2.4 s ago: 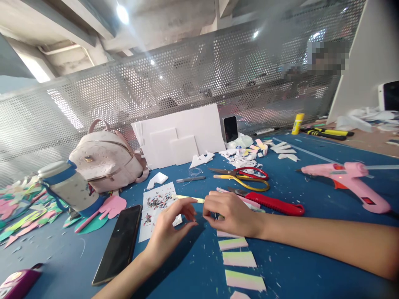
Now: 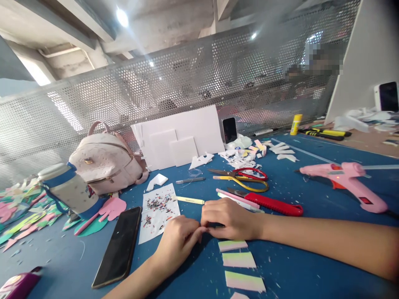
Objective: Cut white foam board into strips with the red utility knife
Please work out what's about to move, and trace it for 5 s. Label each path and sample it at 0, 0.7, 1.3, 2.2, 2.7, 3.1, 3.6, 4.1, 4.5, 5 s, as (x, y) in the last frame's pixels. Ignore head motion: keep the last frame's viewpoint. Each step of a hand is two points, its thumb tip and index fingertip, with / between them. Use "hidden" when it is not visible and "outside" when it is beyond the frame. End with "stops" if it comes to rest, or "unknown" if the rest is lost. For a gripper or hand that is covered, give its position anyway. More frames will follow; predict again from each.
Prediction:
left hand: (205, 225)/(200, 245) (202, 219)/(201, 240) (200, 228)/(203, 242) (201, 235)/(200, 250) (173, 200)/(175, 210) (157, 198)/(162, 199) (157, 197)/(161, 199) (158, 197)/(162, 199) (159, 196)/(160, 200) (156, 198)/(156, 200)
right hand: (205, 229)/(206, 231) (204, 225)/(204, 224) (206, 223)/(207, 225) stops

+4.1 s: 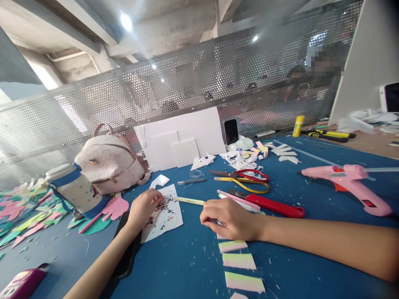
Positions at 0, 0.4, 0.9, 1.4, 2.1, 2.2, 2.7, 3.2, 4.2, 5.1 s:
tiny sequin: hidden hidden hidden hidden (179, 207) (185, 211) (194, 221) stops
left hand: (160, 198)/(163, 200) (161, 197)/(162, 201) (157, 199)/(158, 200) (159, 198)/(160, 200) (176, 205)/(179, 203) (182, 209)/(185, 207) (191, 219)/(194, 215) (193, 220)/(195, 216) stops
right hand: (208, 223)/(206, 227) (207, 223)/(206, 227) (207, 223)/(206, 227) (207, 223)/(207, 227) (207, 216)/(207, 219) stops

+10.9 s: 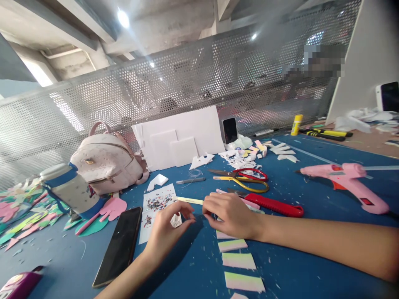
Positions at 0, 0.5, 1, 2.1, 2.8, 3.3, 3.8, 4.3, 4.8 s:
tiny sequin: (195, 220) (195, 220) (196, 220) (201, 222) (205, 224) hidden hidden hidden hidden
left hand: (194, 218)/(194, 213) (193, 218)/(194, 214) (193, 217)/(195, 221) (199, 219)/(200, 225) (202, 223)/(207, 226) (202, 223)/(202, 230) (203, 223)/(203, 230) (202, 224)/(203, 231) (194, 218)/(195, 224)
right hand: (207, 213)/(209, 216) (207, 213)/(208, 216) (206, 214)/(207, 217) (206, 220)/(207, 222) (204, 221)/(205, 220) (204, 221)/(205, 222) (204, 220)/(205, 222) stops

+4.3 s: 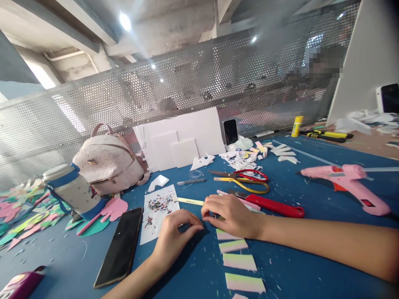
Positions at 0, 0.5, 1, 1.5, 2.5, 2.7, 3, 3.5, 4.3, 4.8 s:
tiny sequin: hidden hidden hidden hidden hidden (168, 209) (166, 208) (195, 218) (201, 223) (201, 224)
left hand: (202, 225)/(204, 232) (194, 219)/(196, 225) (159, 203)/(159, 206) (160, 208)/(163, 211) (161, 207)/(164, 209) (162, 209)/(166, 210) (161, 209)/(166, 210) (192, 216)/(191, 218) (202, 225)/(196, 223) (203, 225)/(196, 224)

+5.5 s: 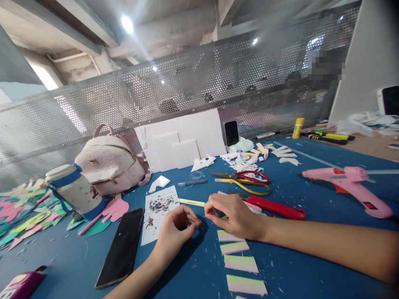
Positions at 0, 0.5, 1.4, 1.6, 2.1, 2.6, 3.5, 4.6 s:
tiny sequin: (201, 222) (202, 224) (201, 223) (201, 223) (200, 223) (201, 222) (203, 225) (206, 230)
left hand: (203, 224)/(196, 220) (202, 225)/(198, 223) (203, 223)/(196, 221) (204, 224)/(197, 221) (203, 224)/(197, 220) (202, 224)/(199, 224) (203, 222)/(199, 228) (205, 228)/(202, 236)
right hand: (208, 215)/(211, 217) (208, 214)/(211, 216) (208, 214)/(211, 217) (207, 214)/(211, 216) (207, 213)/(211, 216) (207, 220)/(208, 223) (207, 226)/(207, 228) (209, 223)/(207, 227)

